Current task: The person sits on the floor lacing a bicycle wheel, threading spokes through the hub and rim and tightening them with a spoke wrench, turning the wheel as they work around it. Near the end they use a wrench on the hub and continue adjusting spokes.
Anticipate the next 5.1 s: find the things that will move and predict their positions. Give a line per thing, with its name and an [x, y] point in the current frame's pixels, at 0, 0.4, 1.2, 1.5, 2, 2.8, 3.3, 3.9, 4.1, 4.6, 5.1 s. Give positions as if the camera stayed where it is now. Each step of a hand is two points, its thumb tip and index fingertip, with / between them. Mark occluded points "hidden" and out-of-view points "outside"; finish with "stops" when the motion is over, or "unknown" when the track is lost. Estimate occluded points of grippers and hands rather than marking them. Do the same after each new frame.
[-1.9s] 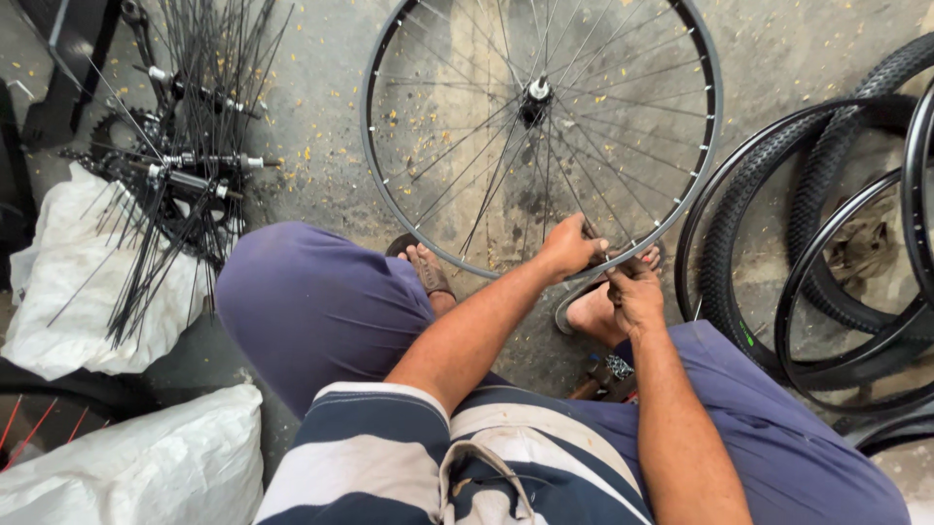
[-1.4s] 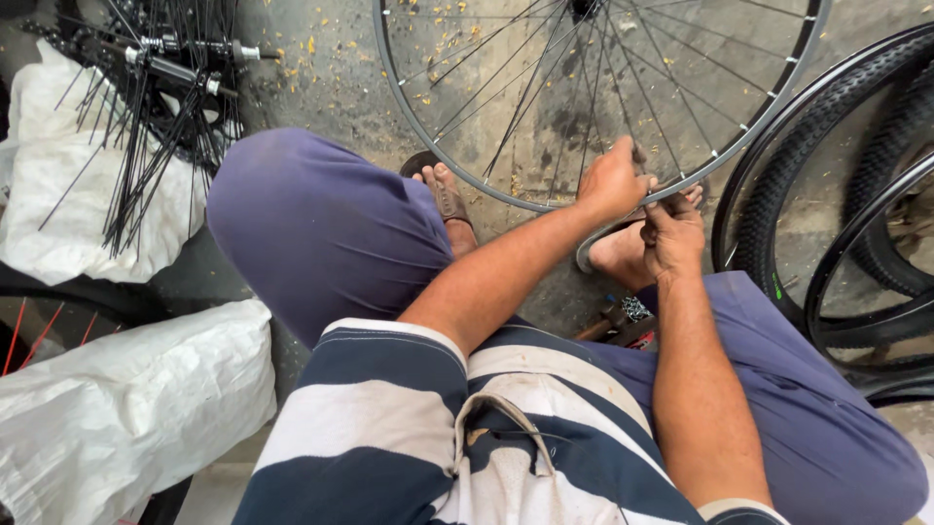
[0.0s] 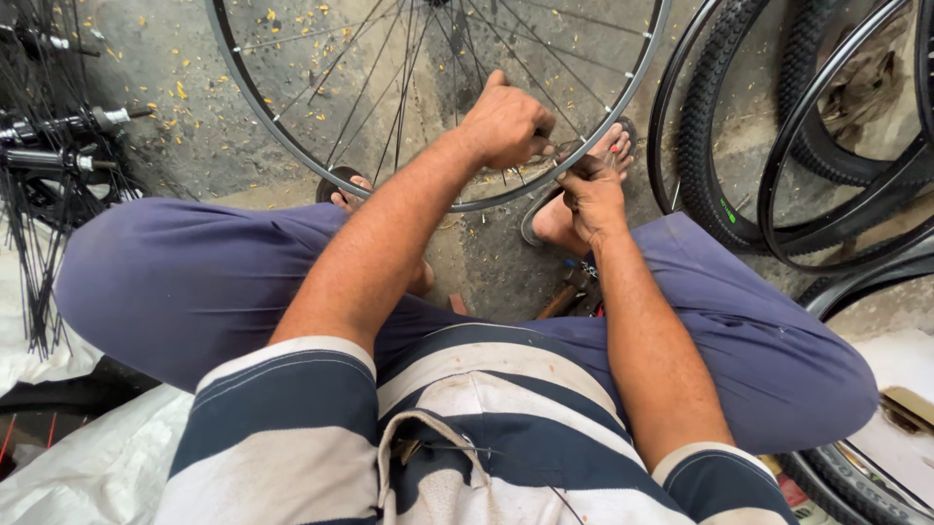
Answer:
black spoked bicycle wheel: [438, 22] outside [437, 34] [434, 38] [427, 39] [412, 31] [420, 34] stops
left hand: [547, 153]/[535, 143] [537, 149]/[531, 153] [560, 160]/[557, 167] [559, 161]/[556, 167] [563, 164]/[563, 161] [551, 153]/[557, 154] [553, 156]/[562, 153] [553, 159]/[554, 155] [549, 144]/[547, 144] [543, 146]/[537, 140] [536, 141]/[535, 136]
right hand: [559, 172]/[562, 158] [573, 174]/[586, 150] [578, 168]/[583, 156] [574, 171]/[579, 161] [574, 171]/[576, 165] [567, 171]/[571, 159] [568, 168]/[576, 151] [577, 163]/[581, 154] [586, 160]/[588, 156] stops

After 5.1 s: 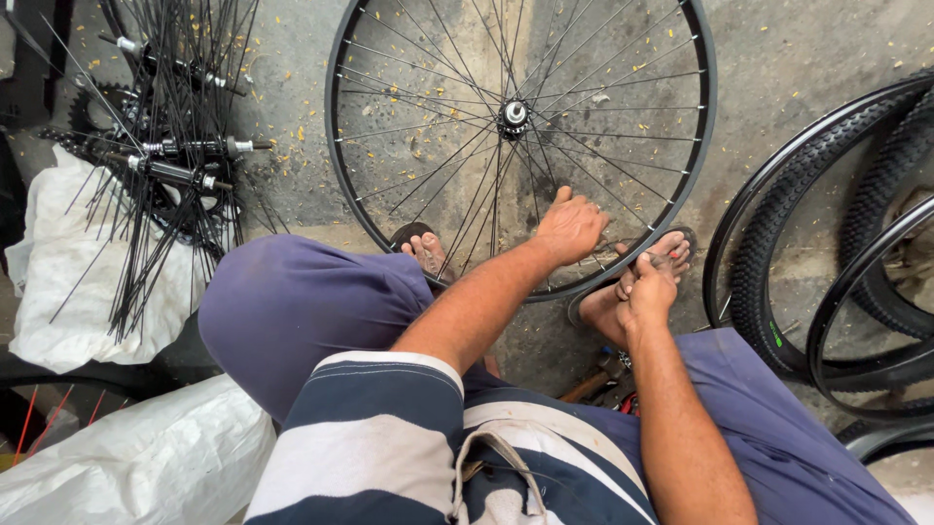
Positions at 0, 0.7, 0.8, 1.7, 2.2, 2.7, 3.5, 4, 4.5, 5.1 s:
black spoked bicycle wheel: [517, 120] [517, 121] [516, 121] [510, 121] [509, 114] [519, 122] [515, 96] [542, 101] [528, 89] [534, 99]
left hand: [599, 232]/[599, 227] [589, 233]/[581, 236] [590, 231]/[581, 236] [577, 241]/[568, 241] [575, 250]/[584, 234] [605, 162]/[634, 186] [485, 257]/[473, 254] [503, 270]/[491, 259] [481, 259]/[475, 232] [473, 269]/[467, 264]
right hand: [644, 255]/[645, 248] [628, 260]/[624, 262] [627, 261]/[623, 263] [612, 266]/[609, 267] [608, 257]/[605, 249] [624, 222]/[617, 209] outside [668, 386]/[675, 388] [657, 343]/[685, 331] [667, 327]/[676, 328]

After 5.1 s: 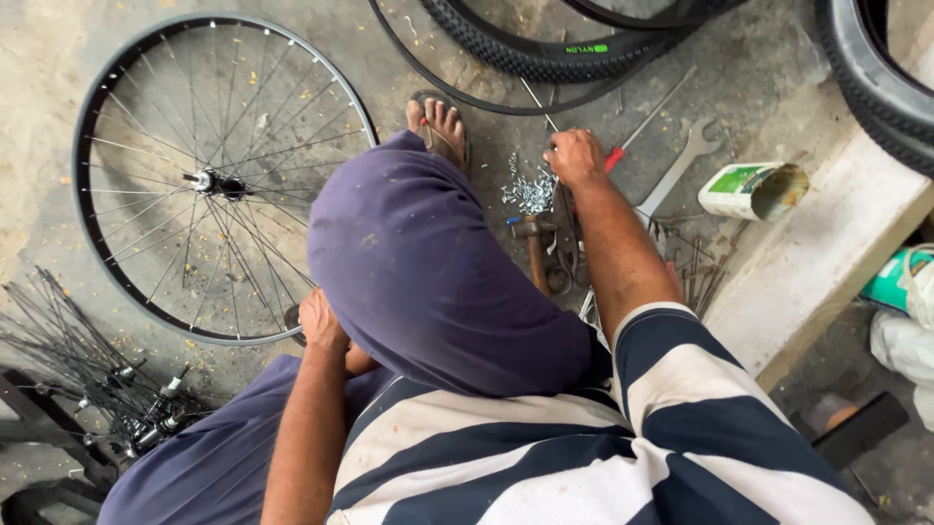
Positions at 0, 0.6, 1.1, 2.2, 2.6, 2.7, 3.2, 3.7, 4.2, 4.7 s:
black spoked bicycle wheel: [222, 181] [217, 180] [218, 179] [208, 179] [239, 180] [238, 177] [237, 176] [248, 176] [263, 172] [275, 172]
long silver ring wrench: [541, 109] [554, 165] [555, 177] [581, 161] [581, 161] [580, 154] [575, 98] outside [305, 170] [310, 182]
left hand: [351, 294]/[348, 296] [357, 287]/[350, 280] [355, 285]/[347, 270] [351, 257]/[350, 252] [362, 278]/[359, 275] [366, 269]/[365, 269] [382, 255]/[385, 260] [382, 252]/[388, 251] [397, 247]/[401, 242] [405, 243]/[410, 243]
right hand: [543, 150]/[553, 140] [579, 193]/[577, 197] [572, 211]/[567, 212] [595, 298]/[594, 295] [585, 297]/[592, 292] [583, 283]/[590, 277] [674, 288]/[674, 279] [393, 22]/[410, 38] [275, 176]/[290, 188] [296, 187]/[306, 197]

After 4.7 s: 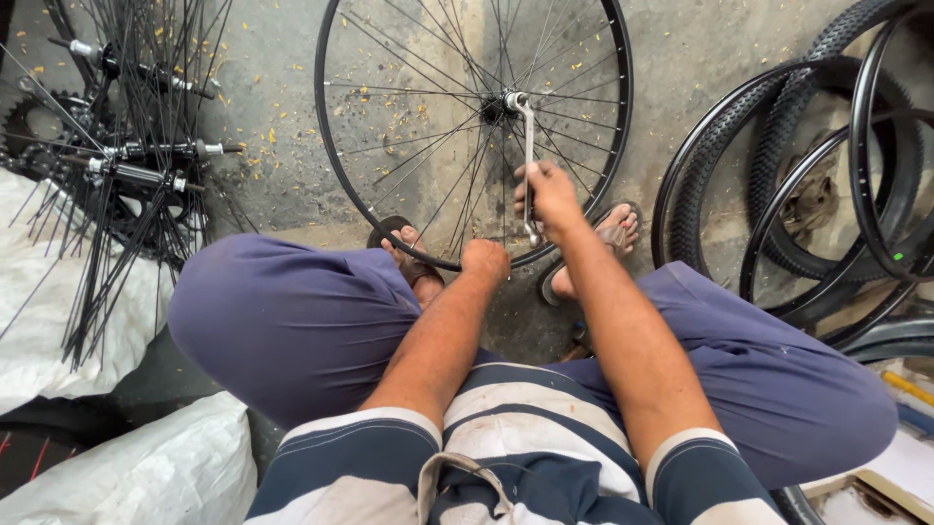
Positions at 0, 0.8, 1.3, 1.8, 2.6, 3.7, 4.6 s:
black spoked bicycle wheel: [479, 108] [470, 150] [475, 117] [471, 116] [459, 148] [482, 105] [462, 136]
long silver ring wrench: [528, 165] [521, 179] [509, 171] [505, 169] [500, 154] [506, 153] [502, 165]
left hand: [502, 260]/[496, 259] [503, 178]/[491, 188] [521, 191]/[524, 188] [513, 197]/[500, 166] [484, 202]/[502, 155] [522, 213]/[523, 209] [526, 221]/[525, 211]
right hand: [530, 162]/[520, 172] [532, 177]/[515, 186] [534, 178]/[514, 175] [534, 177]/[526, 185] [549, 217]/[546, 207] [519, 202]/[519, 198] [527, 239]/[530, 232]

